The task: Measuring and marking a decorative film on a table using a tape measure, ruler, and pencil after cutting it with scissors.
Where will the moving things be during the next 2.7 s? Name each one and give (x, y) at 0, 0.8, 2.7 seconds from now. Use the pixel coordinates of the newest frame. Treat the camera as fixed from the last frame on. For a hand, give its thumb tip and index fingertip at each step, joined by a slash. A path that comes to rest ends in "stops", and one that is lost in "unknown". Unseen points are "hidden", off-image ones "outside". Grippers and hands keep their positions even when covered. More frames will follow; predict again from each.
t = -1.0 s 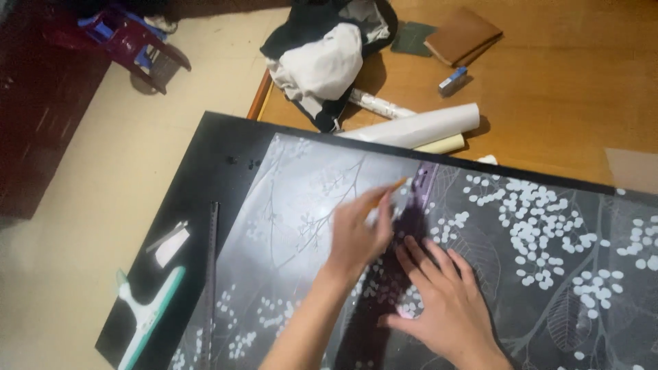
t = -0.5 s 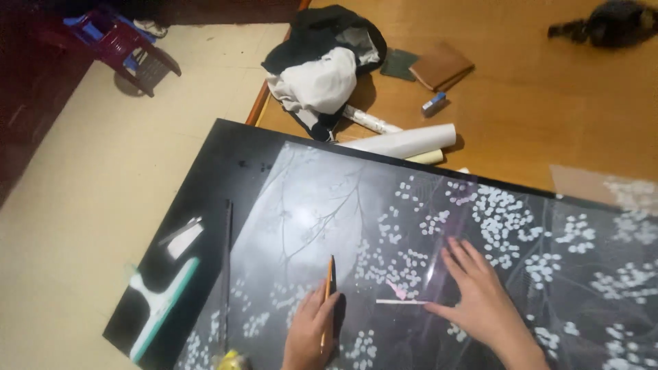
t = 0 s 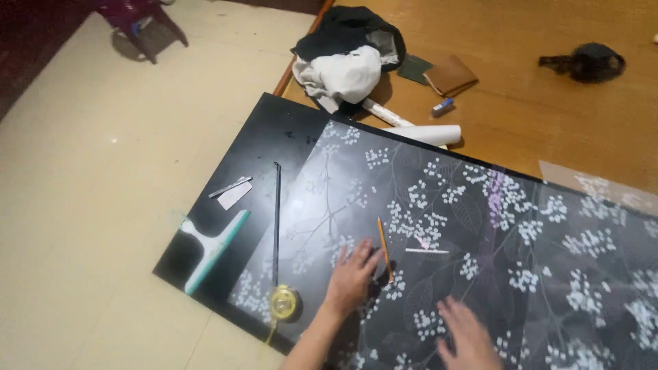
orange pencil: (386, 250) (482, 320) (495, 334)
yellow tape measure: (284, 302) (271, 286) (244, 261)
smaller piece of translucent floral film: (594, 277) (594, 277) (599, 362)
left hand: (363, 275)/(378, 254) (276, 294)/(261, 264) outside/(265, 338)
right hand: (438, 340)/(439, 303) (478, 347)/(482, 353) outside

